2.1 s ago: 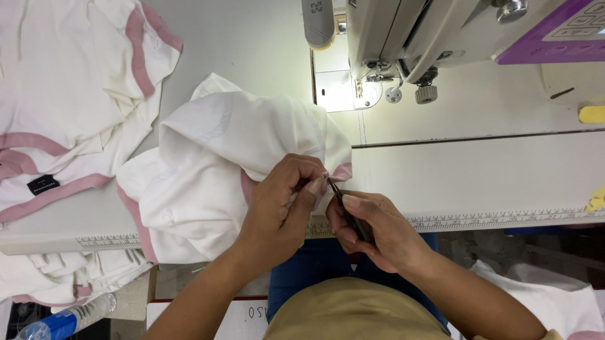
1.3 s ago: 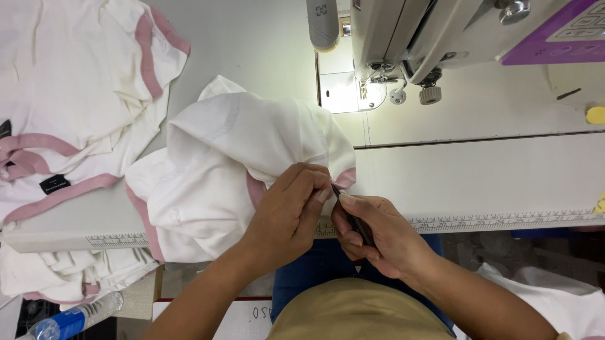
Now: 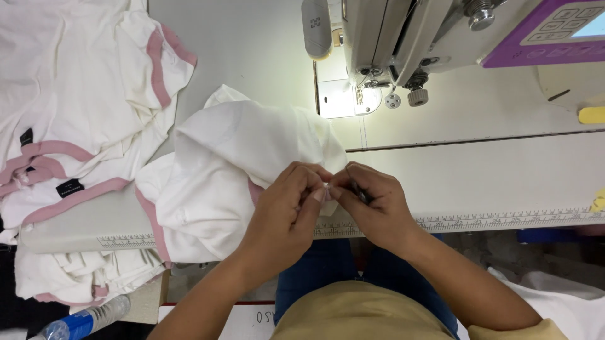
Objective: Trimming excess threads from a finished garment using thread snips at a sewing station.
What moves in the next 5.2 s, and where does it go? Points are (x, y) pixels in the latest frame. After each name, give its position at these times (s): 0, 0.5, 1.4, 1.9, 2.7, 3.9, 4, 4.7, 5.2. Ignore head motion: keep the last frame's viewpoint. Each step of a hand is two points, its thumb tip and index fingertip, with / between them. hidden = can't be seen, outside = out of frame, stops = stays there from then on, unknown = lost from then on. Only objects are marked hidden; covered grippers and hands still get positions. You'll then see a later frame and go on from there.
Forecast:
black thread snips: (361, 194) (349, 221) (357, 225) (372, 190) (378, 201) (371, 204) (361, 208) (368, 213) (357, 224)
right hand: (333, 187)/(334, 198) (346, 205)/(338, 237) (346, 202)/(355, 241) (337, 191)/(335, 203) (363, 208)/(353, 202) (336, 201)/(336, 193) (342, 201)/(341, 206) (346, 198)/(338, 193) (348, 200)/(336, 232)

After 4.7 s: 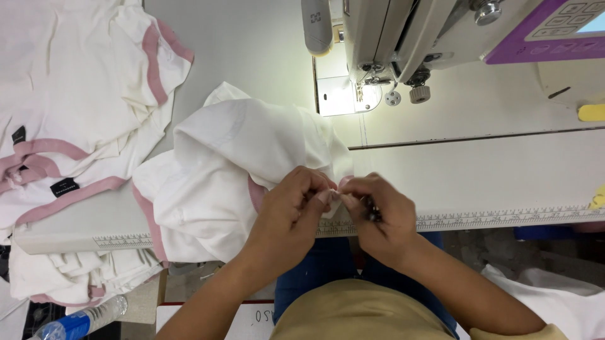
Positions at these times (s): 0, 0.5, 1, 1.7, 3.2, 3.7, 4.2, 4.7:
black thread snips: (371, 209) (358, 220) (355, 214) (367, 204) (339, 138) (340, 145) stops
white shirt with pink trim: (240, 173) (237, 173) (240, 174) (238, 175) (213, 138) stops
left hand: (323, 193)/(327, 201) (322, 180)/(327, 193) (332, 198)/(339, 198) (322, 203)/(324, 195) (305, 105)/(309, 116) (307, 110)/(310, 124) (310, 113)/(314, 127) (312, 117)/(316, 130)
right hand: (348, 194)/(340, 189) (349, 196)/(337, 229) (347, 186)/(354, 224) (341, 202)/(342, 216) (331, 118)/(321, 146) (328, 119)/(322, 150) (330, 117)/(328, 155) (336, 116)/(336, 156)

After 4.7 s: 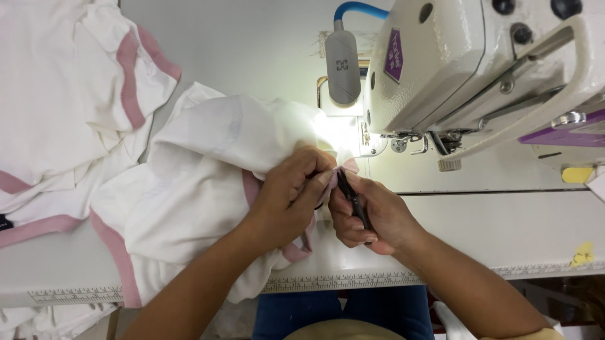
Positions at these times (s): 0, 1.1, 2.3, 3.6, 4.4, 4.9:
black thread snips: (354, 201) (354, 207) (372, 197) (350, 203) (351, 208) (368, 186)
left hand: (326, 173)/(330, 187) (322, 183)/(325, 187) (326, 188)/(321, 186) (320, 171)/(322, 185) (321, 173)/(323, 187) (320, 177)/(323, 190)
right hand: (348, 169)/(344, 212) (344, 180)/(338, 217) (336, 183)/(333, 194) (342, 181)/(326, 205) (341, 183)/(329, 211) (366, 161)/(347, 182)

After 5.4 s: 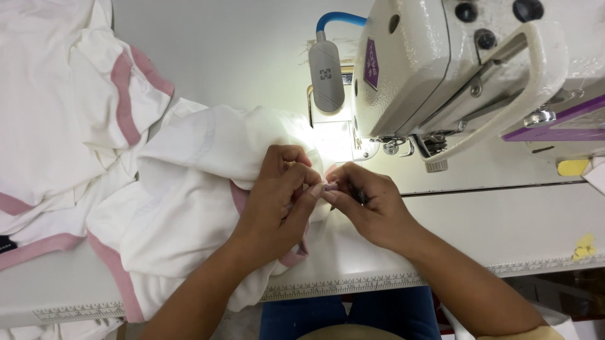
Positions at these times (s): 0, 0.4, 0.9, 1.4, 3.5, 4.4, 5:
black thread snips: (358, 195) (364, 189) (378, 184) (345, 208) (253, 310) (358, 288) (363, 281)
white shirt with pink trim: (207, 202) (213, 202) (207, 205) (207, 203) (143, 310) (213, 254) (219, 254)
left hand: (316, 184)/(315, 192) (321, 193)/(322, 204) (311, 181)/(317, 190) (307, 175)/(312, 189) (237, 303)/(234, 297) (315, 266)/(321, 269) (319, 264)/(326, 274)
right hand: (326, 191)/(325, 191) (338, 194)/(340, 198) (346, 186)/(344, 179) (337, 187)/(320, 213) (261, 328)/(238, 309) (346, 266)/(332, 295) (356, 253)/(341, 282)

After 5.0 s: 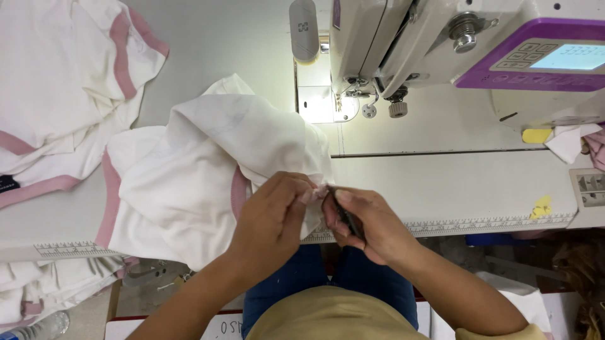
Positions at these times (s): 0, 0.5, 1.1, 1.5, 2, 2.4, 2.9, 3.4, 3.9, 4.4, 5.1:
black thread snips: (346, 215) (351, 203) (351, 226) (336, 218) (336, 220) (348, 226) (360, 204) (345, 237) (339, 228) (344, 228) (360, 205)
white shirt with pink trim: (217, 174) (217, 176) (218, 175) (218, 175) (222, 174) (222, 175) (223, 176) (226, 176) (226, 177) (230, 178) (231, 183)
left hand: (306, 188)/(312, 200) (308, 191)/(312, 197) (309, 177)/(320, 187) (308, 178)/(314, 196) (312, 187)/(319, 197) (312, 198)/(318, 199) (306, 190)/(309, 191) (306, 186)/(316, 194) (305, 191)/(314, 204) (317, 202)/(323, 210) (320, 200)/(321, 205)
right hand: (341, 190)/(326, 218) (324, 191)/(318, 197) (348, 205)/(324, 215) (334, 197)/(315, 223) (327, 194)/(326, 228) (338, 197)/(332, 222) (333, 195)/(338, 210) (345, 212)/(317, 242) (334, 205)/(314, 237) (332, 196)/(333, 234) (329, 204)/(323, 219)

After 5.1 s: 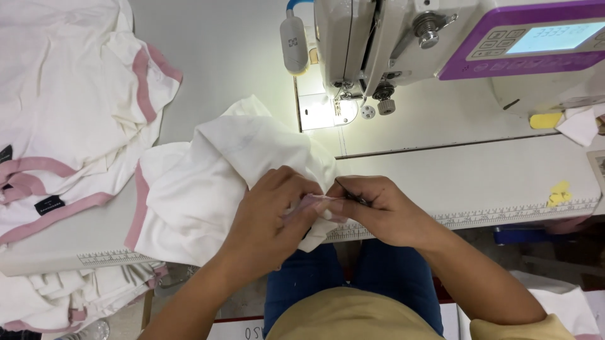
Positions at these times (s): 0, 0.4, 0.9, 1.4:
black thread snips: (358, 199) (380, 194) (343, 252) (350, 225)
left hand: (317, 195)/(320, 201) (306, 190)/(307, 204) (307, 188)/(308, 202) (309, 187)/(310, 207)
right hand: (329, 200)/(324, 214) (348, 197)/(349, 200) (331, 235)/(315, 256) (341, 206)/(323, 239)

